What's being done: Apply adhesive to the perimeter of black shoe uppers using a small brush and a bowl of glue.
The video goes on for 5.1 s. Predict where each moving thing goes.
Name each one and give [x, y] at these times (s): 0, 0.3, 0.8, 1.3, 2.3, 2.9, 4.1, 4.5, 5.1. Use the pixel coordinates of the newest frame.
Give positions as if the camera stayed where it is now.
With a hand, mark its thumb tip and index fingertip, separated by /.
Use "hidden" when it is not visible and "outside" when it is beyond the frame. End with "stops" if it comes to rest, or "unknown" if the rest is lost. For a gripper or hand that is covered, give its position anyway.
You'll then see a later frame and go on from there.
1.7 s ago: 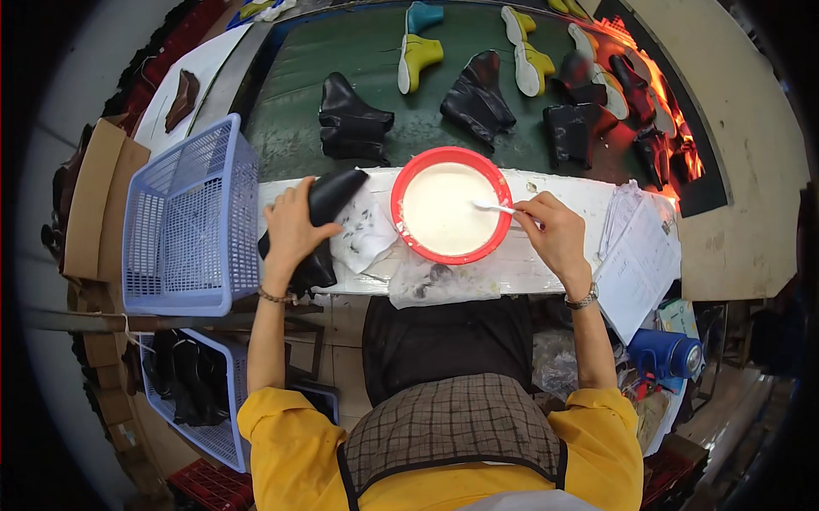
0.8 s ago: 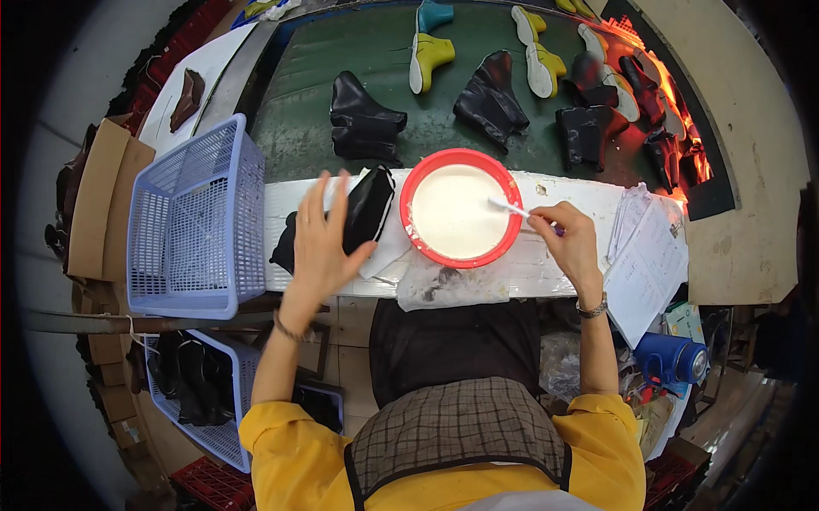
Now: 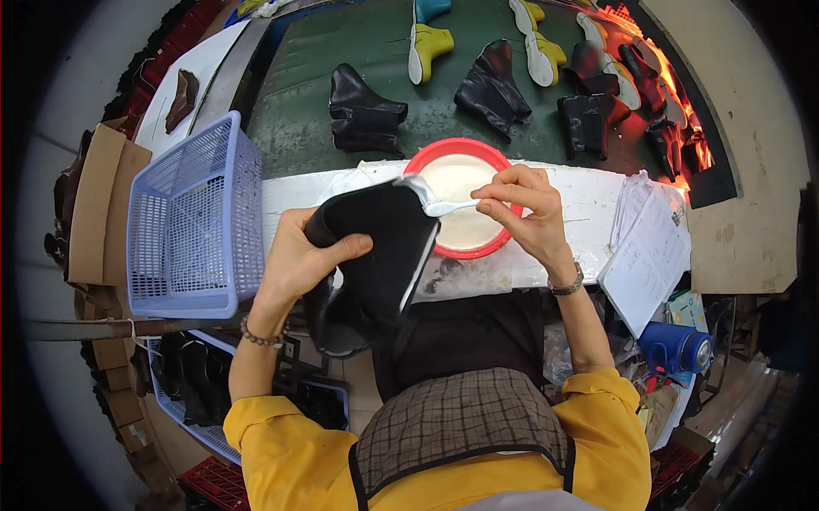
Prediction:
small white glue brush: [461, 204] [450, 228] [508, 199] [465, 186] [498, 196] [477, 209] [521, 191] [546, 167] [551, 162]
black shoe upper: [371, 262] [368, 230] [348, 219] [392, 226] [357, 239] [373, 261] [362, 211] [426, 45] [488, 33]
left hand: [372, 249]/[369, 232] [355, 205]/[344, 189] [352, 279]/[320, 203] [375, 294]/[341, 221] [327, 300]/[335, 196] [308, 320]/[340, 236] [303, 272]/[366, 211] [423, 67]/[417, 10] [398, 81]/[356, 67]
right hand: [478, 211]/[477, 199] [474, 228]/[473, 215] [526, 208]/[529, 204] [486, 200]/[487, 190] [519, 200]/[525, 194] [502, 211]/[505, 197] [533, 193]/[530, 190] [547, 186]/[541, 187] [553, 182]/[546, 183]

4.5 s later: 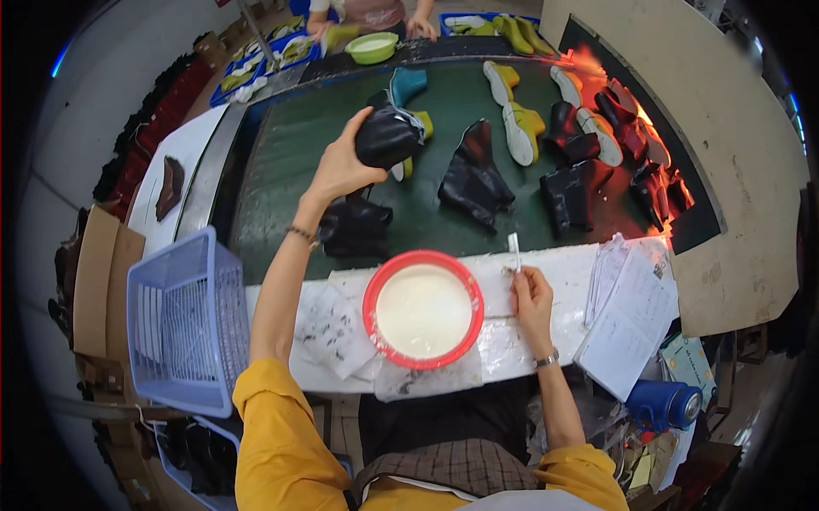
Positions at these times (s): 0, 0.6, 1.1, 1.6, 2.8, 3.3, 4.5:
small white glue brush: [516, 254] [521, 247] [529, 239] [518, 241] [425, 326] [412, 341] [427, 328]
black shoe upper: [388, 135] [454, 114] stops
black shoe upper: hidden hidden hidden [201, 457] [339, 384] [329, 358] [340, 327]
left hand: [380, 173]/[370, 109] [363, 181]/[322, 168] [300, 276]/[284, 259] [193, 461]/[176, 449] [335, 362]/[334, 344] [318, 326]/[311, 308] [325, 377]/[295, 341]
right hand: [517, 274]/[512, 274] [524, 267]/[518, 269] [531, 254]/[524, 256] [529, 255]/[523, 260] [453, 317]/[448, 306] [436, 339]/[433, 329] [449, 332]/[449, 321]

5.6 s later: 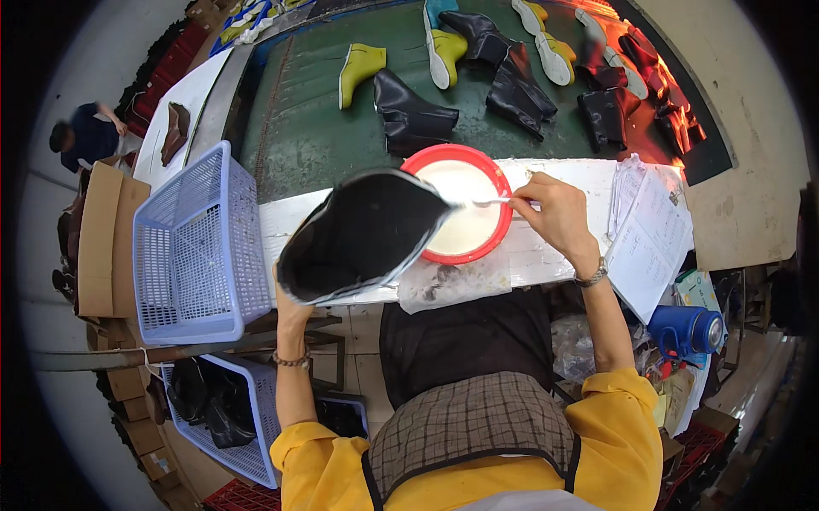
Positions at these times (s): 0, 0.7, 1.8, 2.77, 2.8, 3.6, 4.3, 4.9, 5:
small white glue brush: [496, 201] [461, 209] [534, 153] [539, 146] [533, 145] [507, 193] [475, 202] [438, 239] [445, 230]
black shoe upper: [361, 238] [381, 265] [379, 65] [413, 37] stops
black shoe upper: hidden hidden hidden hidden hidden [256, 392] [358, 285] [357, 249] [354, 234]
left hand: [325, 254]/[309, 217] [358, 290]/[364, 261] [354, 92]/[358, 56] [190, 395]/[196, 391] [199, 406]/[194, 402] [210, 391]/[207, 385] [356, 264]/[354, 254] [345, 216]/[342, 211] [340, 202]/[326, 192]
right hand: [518, 198]/[520, 194] [489, 206]/[488, 193] [536, 175]/[529, 176] [546, 162]/[539, 169] [542, 162]/[535, 168] [529, 200]/[530, 194] [500, 209]/[496, 199] [468, 237]/[461, 226] [478, 230]/[473, 218]

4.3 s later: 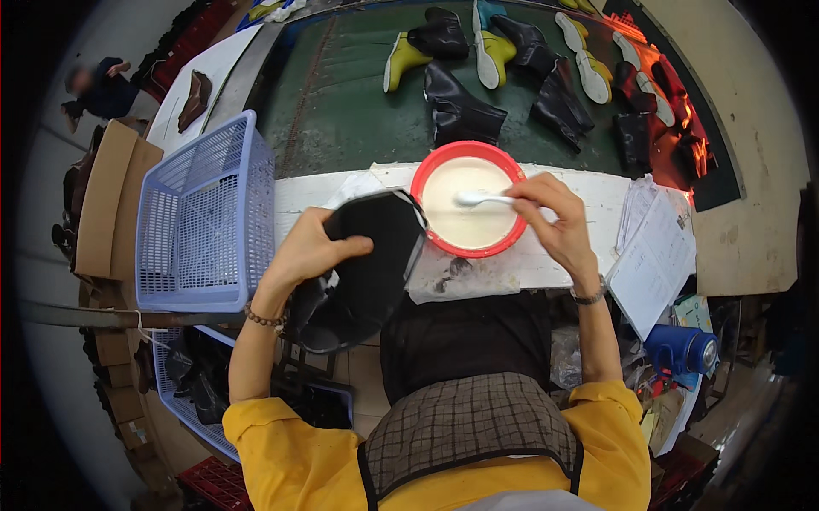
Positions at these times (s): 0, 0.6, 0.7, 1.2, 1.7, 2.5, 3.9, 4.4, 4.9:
small white glue brush: [490, 198] [450, 230] [458, 222] [516, 200] [461, 223] [467, 231] [425, 231] [493, 206] [554, 164]
black shoe upper: [365, 268] [369, 231] [367, 217] [361, 219] [375, 211] [374, 160] [438, 297] [372, 257] [365, 95]
left hand: [366, 247]/[364, 237] [361, 196]/[359, 192] [357, 183]/[344, 172] [366, 292]/[328, 203] [374, 286]/[329, 210] [380, 235]/[344, 178] [363, 324]/[420, 272] [326, 292]/[358, 247] [361, 120]/[341, 89]
right hand: [514, 207]/[511, 197] [480, 232]/[474, 220] [490, 225]/[487, 213] [535, 213]/[538, 210] [490, 229]/[491, 220] [498, 237]/[500, 228] [456, 217]/[457, 202] [506, 208]/[508, 194] [559, 183]/[548, 191]

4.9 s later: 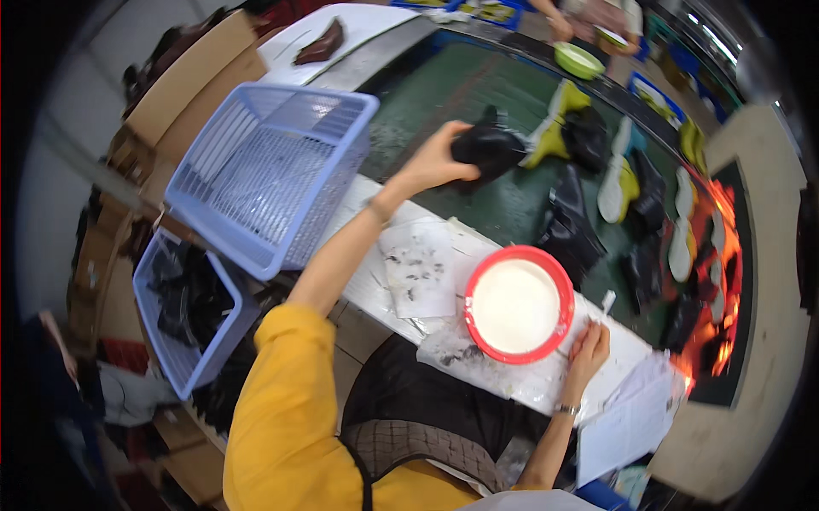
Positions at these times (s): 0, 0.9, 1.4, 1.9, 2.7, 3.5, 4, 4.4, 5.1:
small white glue brush: [605, 308] [608, 304] [593, 300] [584, 314] [519, 313] [555, 329] [559, 325] [553, 301] [501, 354]
black shoe upper: [490, 148] [509, 136] stops
black shoe upper: hidden [187, 276] [256, 266] [375, 250] [418, 338] [431, 253] [432, 246] [478, 296] [496, 240]
left hand: [476, 173]/[474, 130] [187, 259]/[176, 241] [148, 206]/[135, 196] [370, 215]/[365, 196] [450, 333]/[451, 318] [422, 286]/[423, 200] [389, 288]/[412, 227] [416, 338]/[445, 281] [452, 285]/[466, 240]
right hand: [599, 326]/[587, 327] [601, 319]/[593, 323] [585, 321]/[579, 317] [592, 335]/[592, 327] [541, 329]/[546, 318] [564, 342]/[569, 340] [565, 343]/[568, 340] [564, 324]/[571, 316] [520, 369]/[523, 364]

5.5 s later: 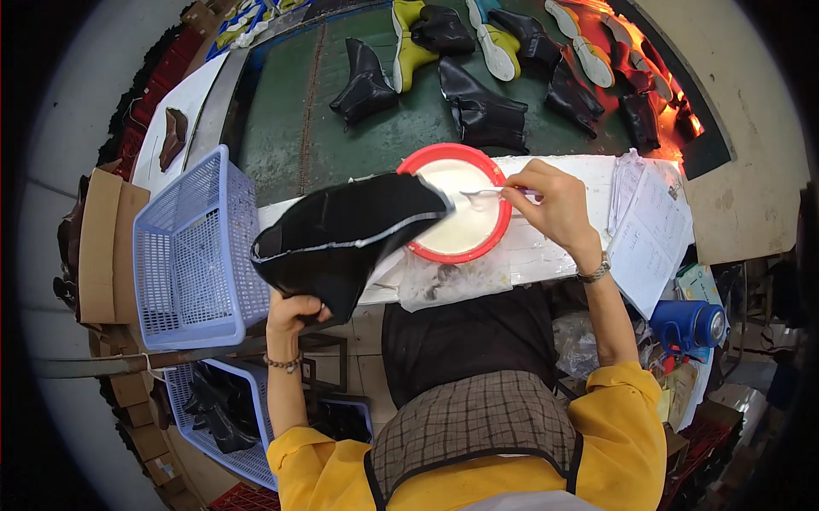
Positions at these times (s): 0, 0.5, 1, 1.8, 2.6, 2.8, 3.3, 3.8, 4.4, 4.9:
small white glue brush: [490, 192] [477, 215] [477, 213] [393, 230] [409, 87] [369, 94] [439, 42] [544, 171] [541, 170] [550, 171]
black shoe upper: [363, 86] [363, 86] [363, 86] [363, 86] [363, 86] [367, 58] [374, 68] stops
black shoe upper: [343, 239] [356, 268] [370, 269] [435, 300] [295, 150] [303, 165] [354, 124] [370, 127] stops
left hand: [317, 304]/[325, 265] [300, 328]/[309, 269] [306, 331]/[315, 271] [374, 341]/[408, 314] [274, 192]/[297, 179] [282, 206]/[303, 194] [353, 144]/[351, 143] [355, 189]/[372, 156] [189, 336]/[189, 340] [193, 356]/[187, 344]
right hand: [507, 195]/[508, 188] [497, 213]/[494, 203] [498, 214]/[495, 202] [427, 213]/[420, 200] [411, 116]/[410, 118] [371, 112]/[368, 113] [435, 68]/[428, 67] [532, 186]/[525, 191] [526, 190]/[525, 189] [538, 188]/[528, 194]

